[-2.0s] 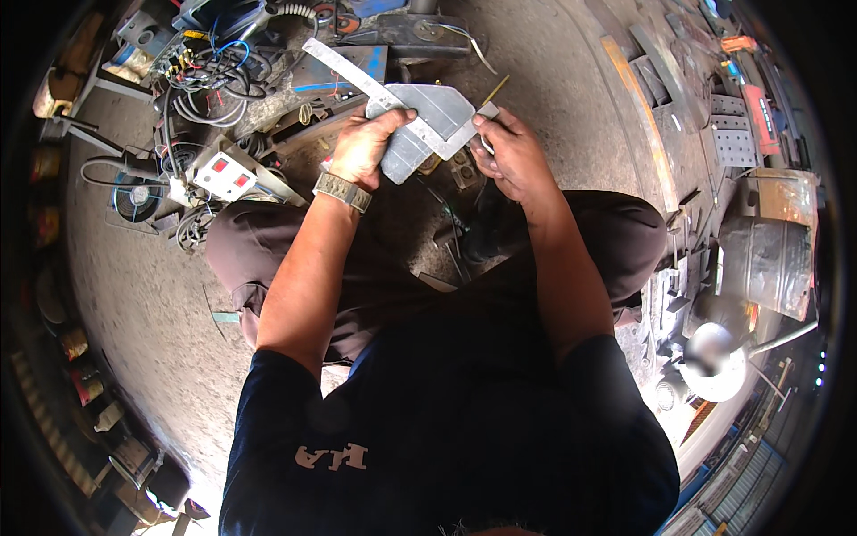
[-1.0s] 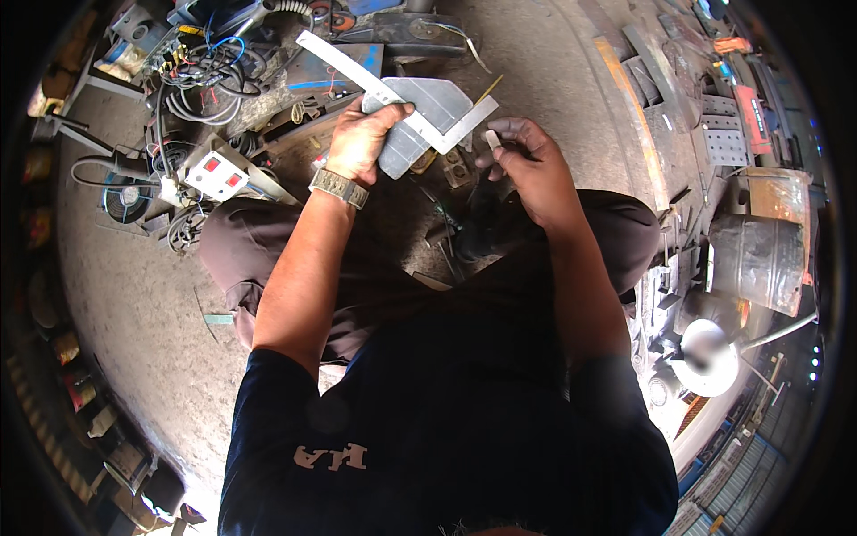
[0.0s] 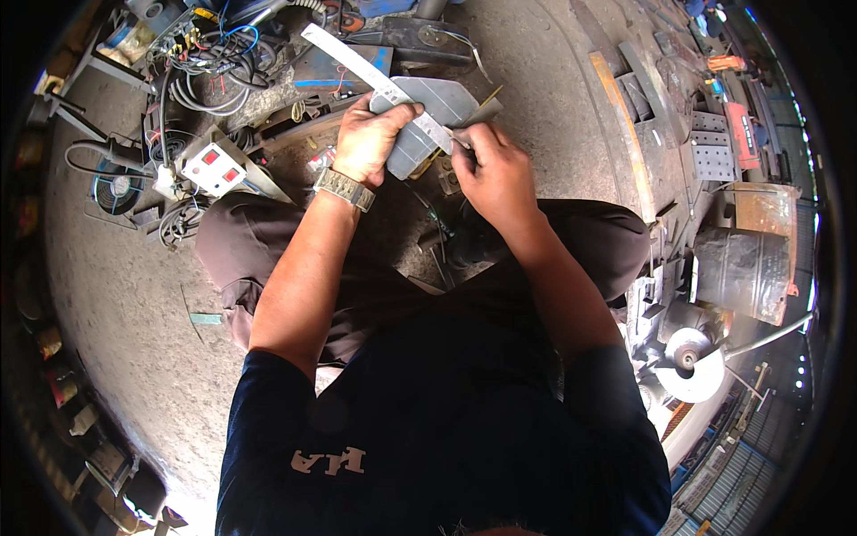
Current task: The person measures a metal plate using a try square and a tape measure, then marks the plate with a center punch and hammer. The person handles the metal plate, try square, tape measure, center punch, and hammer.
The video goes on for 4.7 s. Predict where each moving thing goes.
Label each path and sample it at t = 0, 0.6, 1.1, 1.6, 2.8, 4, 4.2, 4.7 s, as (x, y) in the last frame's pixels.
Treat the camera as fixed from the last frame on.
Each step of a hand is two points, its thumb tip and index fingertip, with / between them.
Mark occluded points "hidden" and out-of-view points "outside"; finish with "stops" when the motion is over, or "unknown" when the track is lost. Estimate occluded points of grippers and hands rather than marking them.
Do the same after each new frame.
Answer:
grey metal plate with scribed lines: (426, 122) (423, 119) (424, 116) (421, 116) (427, 92) (314, 98) (301, 102) (312, 101)
steel L-shaped try square: (407, 105) (404, 102) (404, 103) (408, 110) hidden (411, 50) (376, 39) (352, 38)
white marking chalk: (459, 141) (483, 142) (503, 144) (492, 160) (519, 140) hidden hidden hidden
left hand: (418, 107)/(412, 98) (418, 106)/(412, 97) (411, 102)/(406, 89) (402, 104)/(401, 84) (378, 63)/(411, 65) (271, 102)/(292, 95) (258, 110)/(279, 101) (268, 103)/(292, 94)
right hand: (456, 146)/(468, 140) (456, 147)/(462, 135) (510, 158)/(512, 143) (507, 162)/(499, 155) (534, 146)/(529, 143) (455, 87)/(453, 85) (417, 68)/(415, 71) (421, 41)/(420, 34)

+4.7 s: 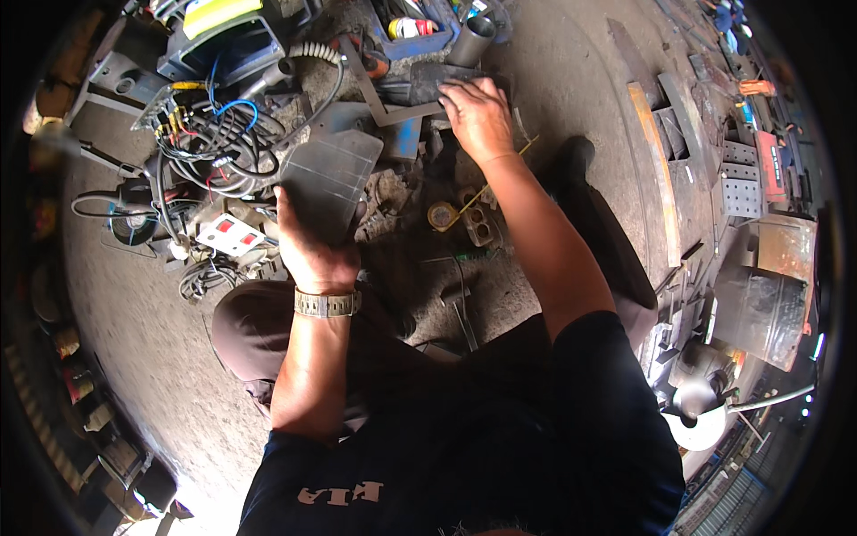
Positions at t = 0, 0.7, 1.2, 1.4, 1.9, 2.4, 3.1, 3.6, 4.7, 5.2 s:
grey metal plate with scribed lines: (328, 181) (377, 171) (391, 169) (408, 175) (429, 191) (431, 192) (424, 192) (428, 191) (433, 184) (435, 187)
yellow tape measure: (442, 214) (440, 214) (467, 215) (508, 222) (567, 355) (611, 276) (628, 250) (623, 255) (627, 265) (627, 264)
left hand: (277, 189)/(304, 168) (314, 168)/(347, 160) (326, 165)/(367, 156) (345, 168)/(385, 156) (381, 178)/(406, 170) (396, 193)/(406, 178) (382, 184)/(401, 172) (385, 182)/(402, 169) (409, 200)/(411, 179) (415, 198)/(412, 177)
right hand: (453, 96)/(451, 86) (458, 202)/(466, 210) (498, 194)/(501, 185) (525, 181)/(521, 172) (554, 300)/(538, 279) (605, 206)/(598, 186) (597, 189)/(588, 180) (600, 192)/(595, 180) (586, 219)/(585, 217) (584, 216)/(584, 218)

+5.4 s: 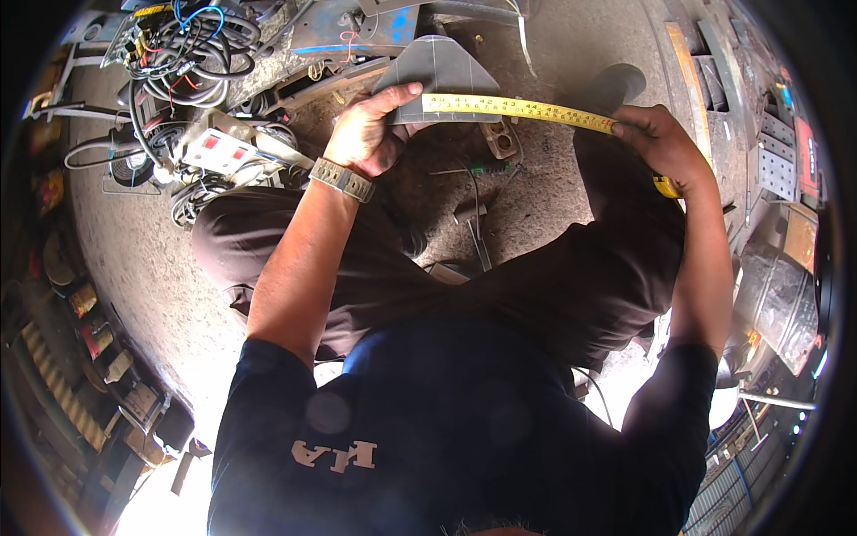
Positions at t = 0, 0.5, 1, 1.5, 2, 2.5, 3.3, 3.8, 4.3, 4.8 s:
grey metal plate with scribed lines: (438, 80) (438, 81) (436, 80) (436, 80) (435, 80) (434, 78) (447, 90) (424, 72) (423, 81) (419, 81)
yellow tape measure: (667, 185) (664, 183) (662, 179) (659, 175) (657, 173) (657, 172) (667, 168) (618, 224) (607, 213) (604, 207)
left hand: (414, 89)/(412, 70) (416, 89)/(414, 73) (415, 88)/(412, 73) (414, 89)/(414, 75) (415, 87)/(414, 73) (412, 86)/(412, 74) (395, 70)/(414, 69) (371, 81)/(399, 58) (396, 71)/(400, 63) (387, 67)/(394, 65)
right hand: (617, 128)/(615, 128) (616, 127)/(616, 126) (614, 124)/(612, 120) (612, 122)/(610, 116) (613, 120)/(610, 115) (612, 119)/(611, 114) (632, 104)/(631, 101) (592, 140)/(595, 141) (571, 140)/(577, 139) (567, 136)/(571, 132)

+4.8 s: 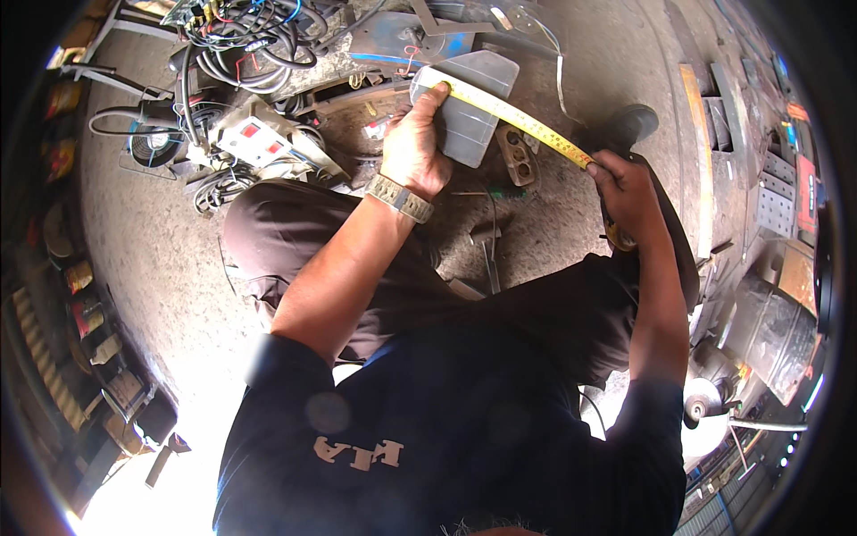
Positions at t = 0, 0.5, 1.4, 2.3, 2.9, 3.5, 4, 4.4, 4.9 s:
grey metal plate with scribed lines: (467, 105) (464, 106) (459, 106) (455, 104) (459, 103) (458, 104) (454, 102) stops
yellow tape measure: (619, 236) (617, 234) (615, 232) (615, 228) (612, 228) (613, 226) (612, 226) (612, 225) (612, 213)
left hand: (442, 87)/(444, 86) (437, 87)/(439, 85) (432, 84)/(438, 81) (430, 85)/(436, 83) (430, 84)/(434, 83) (427, 84)/(434, 83) (427, 82)/(435, 80) (425, 81)/(435, 76) (391, 80)/(423, 70)
right hand: (591, 169)/(594, 167) (588, 168)/(590, 162) (585, 167)/(584, 159) (587, 163)/(583, 155) (586, 163)/(587, 155) (584, 163)/(586, 156) (584, 162)/(582, 153) (589, 156)/(588, 148) (604, 147)/(605, 142)

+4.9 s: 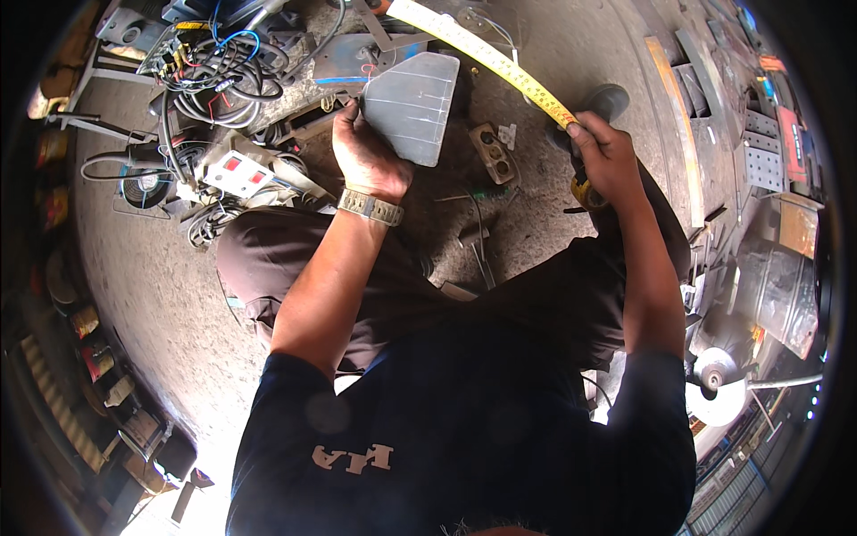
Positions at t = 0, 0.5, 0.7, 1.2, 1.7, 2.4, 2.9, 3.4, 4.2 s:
grey metal plate with scribed lines: (411, 106) (417, 107) (425, 110) (438, 125) (440, 124) (427, 154) (423, 156) (430, 153) (430, 150)
yellow tape measure: (588, 193) (592, 194) (593, 194) (592, 180) (584, 172) (571, 165) (525, 145) (539, 121) (545, 125)
left hand: (353, 99)/(382, 84) (366, 96)/(387, 84) (373, 98)/(392, 85) (396, 108)/(415, 99) (392, 109)/(415, 98) (392, 144)/(406, 144) (390, 142)/(403, 142) (394, 140)/(412, 139) (396, 137)/(410, 139)
right hand: (569, 129)/(570, 124) (572, 130)/(573, 125) (574, 130)/(575, 126) (584, 117)/(580, 114) (569, 117)/(569, 113) (532, 108)/(534, 104) (490, 86)/(491, 79) (495, 65)/(495, 60) (494, 68)/(497, 63)

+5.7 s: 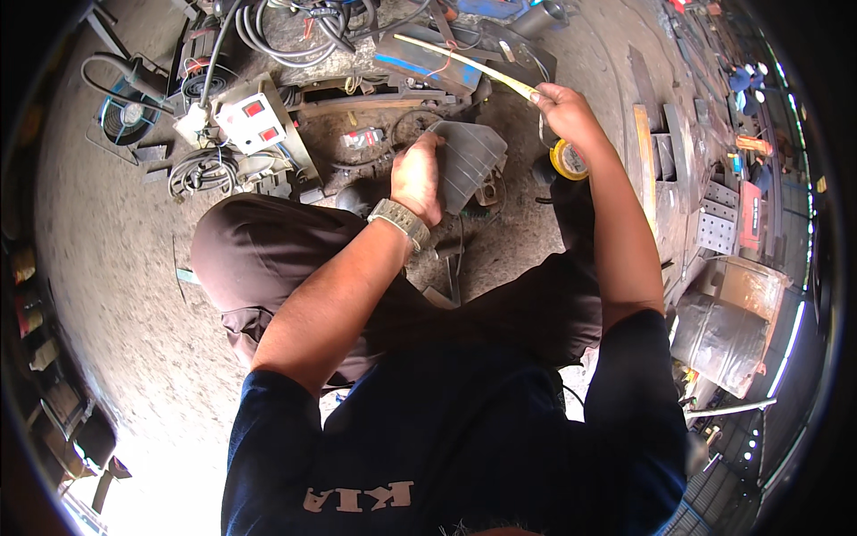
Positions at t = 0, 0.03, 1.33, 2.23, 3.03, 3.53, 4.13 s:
grey metal plate with scribed lines: (466, 162) (466, 163) (460, 154) (464, 161) (425, 131) (463, 119) (492, 150)
yellow tape measure: (569, 159) (569, 160) (566, 160) (516, 225) (534, 201) stops
left hand: (439, 135)/(447, 141) (439, 135)/(447, 141) (419, 123)/(451, 119) (424, 132)/(449, 134) (368, 83)/(410, 87) (333, 85)/(320, 87) (336, 34)/(334, 36)
right hand: (534, 96)/(539, 87) (534, 96)/(539, 86) (529, 101)/(527, 94) (530, 213)/(533, 221) (454, 157)/(435, 121) (495, 145)/(476, 110) (524, 173)/(503, 142)

